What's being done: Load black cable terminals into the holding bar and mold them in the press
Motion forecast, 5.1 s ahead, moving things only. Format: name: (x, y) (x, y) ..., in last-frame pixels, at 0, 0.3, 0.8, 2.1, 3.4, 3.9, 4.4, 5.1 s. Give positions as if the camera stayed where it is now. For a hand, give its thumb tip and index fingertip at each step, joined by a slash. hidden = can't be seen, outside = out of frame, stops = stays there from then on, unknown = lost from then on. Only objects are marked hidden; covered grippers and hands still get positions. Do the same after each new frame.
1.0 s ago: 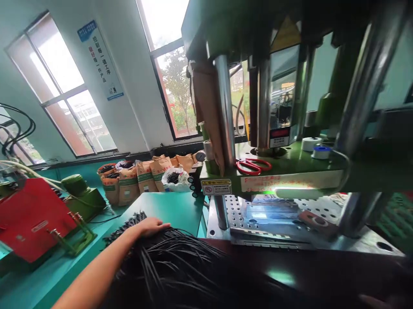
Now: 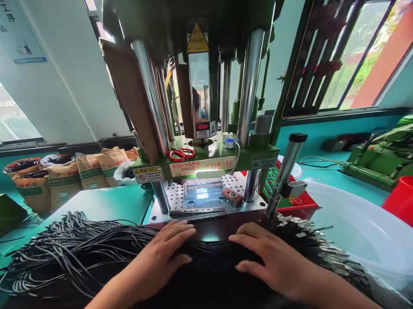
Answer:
bunch of black cables with metal terminals: hidden hidden (216, 247) (213, 239) (232, 231) (240, 232) (265, 232) (253, 247)
left hand: (186, 262)/(195, 233) (212, 245)/(211, 251) (206, 248)/(210, 250) (202, 253)/(205, 241) (195, 236)/(204, 231) (189, 235)/(198, 229) (216, 277)/(225, 249) (269, 282)/(262, 281)
right hand: (242, 267)/(228, 241) (233, 264)/(226, 249) (227, 250)/(233, 258) (230, 240)/(226, 244) (285, 225)/(270, 226) (272, 224)/(269, 229) (300, 222)/(276, 217) (241, 212)/(241, 217)

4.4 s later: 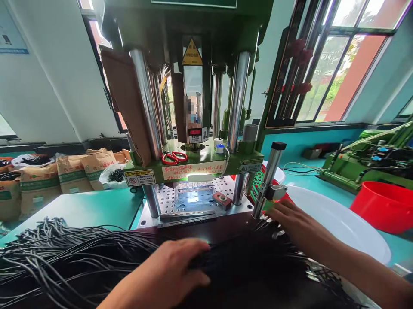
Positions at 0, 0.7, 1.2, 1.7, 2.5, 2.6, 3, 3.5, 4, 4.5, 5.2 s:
bunch of black cables with metal terminals: (252, 233) (240, 247) (238, 242) (240, 245) (238, 246) (239, 247) (239, 249) (227, 246) (209, 253) (193, 234) (201, 212)
slotted metal holding bar: (187, 215) (187, 215) (187, 215) (187, 215) (187, 215) (187, 215) (187, 215) (187, 215) (187, 215) (187, 218) (211, 201)
left hand: (206, 278)/(215, 251) (254, 278)/(249, 279) (248, 272)/(235, 266) (246, 263)/(240, 267) (238, 260)/(231, 264) (241, 262)/(232, 266) (242, 267)/(234, 266) (235, 247)/(232, 251) (224, 254)/(225, 255) (202, 237)/(202, 237) (214, 209)/(213, 213)
right hand: (282, 223)/(262, 219) (230, 214)/(230, 219) (230, 214)/(228, 210) (236, 217)/(238, 219) (238, 224)/(238, 225) (238, 230)/(236, 229) (240, 224)/(240, 227) (232, 235)/(236, 242) (208, 220)/(197, 229) (200, 227)/(199, 226) (210, 192)/(208, 202)

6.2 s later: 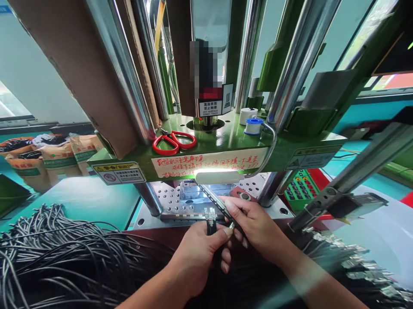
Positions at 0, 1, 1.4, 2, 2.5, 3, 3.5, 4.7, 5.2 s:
bunch of black cables with metal terminals: (214, 227) (215, 232) (214, 232) (213, 234) (220, 233) (217, 236) (222, 235) stops
slotted metal holding bar: (223, 209) (221, 208) (218, 208) (216, 212) (221, 211) (221, 216) (225, 212) (224, 217) (222, 220)
left hand: (236, 229)/(236, 238) (230, 226)/(227, 231) (231, 230)/(230, 238) (231, 230)/(226, 237) (225, 225)/(223, 229) (228, 230)/(223, 234) (223, 222)/(219, 230) (220, 224)/(216, 228) (219, 227)/(216, 230)
right hand: (224, 202)/(214, 203) (226, 205)/(215, 205) (225, 207)/(215, 206) (222, 211)/(213, 211) (228, 209)/(222, 218) (227, 214)/(220, 221) (231, 212)/(228, 219) (229, 213)/(223, 219) (227, 220)/(220, 224)

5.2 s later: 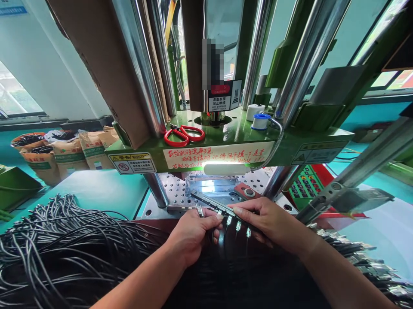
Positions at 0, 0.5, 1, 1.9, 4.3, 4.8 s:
bunch of black cables with metal terminals: (225, 227) (227, 222) (226, 222) (228, 221) (220, 199) (207, 210)
slotted metal holding bar: (227, 211) (233, 206) (232, 208) (236, 206) (211, 175) hidden
left hand: (224, 217)/(221, 220) (212, 210)/(211, 205) (216, 209)/(216, 214) (203, 203)/(203, 201) unknown
right hand: (232, 211)/(224, 215) (239, 203)/(236, 211) (237, 205)/(234, 216) (243, 203)/(234, 206) (217, 171)/(220, 167) (203, 180)/(205, 179)

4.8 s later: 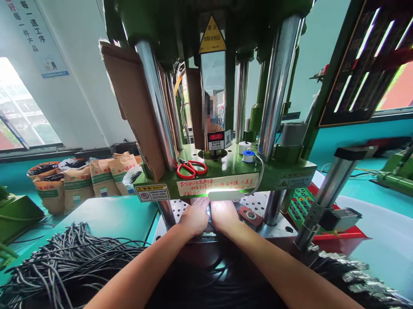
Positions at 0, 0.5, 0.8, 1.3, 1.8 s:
bunch of black cables with metal terminals: (216, 233) (218, 236) (217, 230) (220, 225) (223, 221)

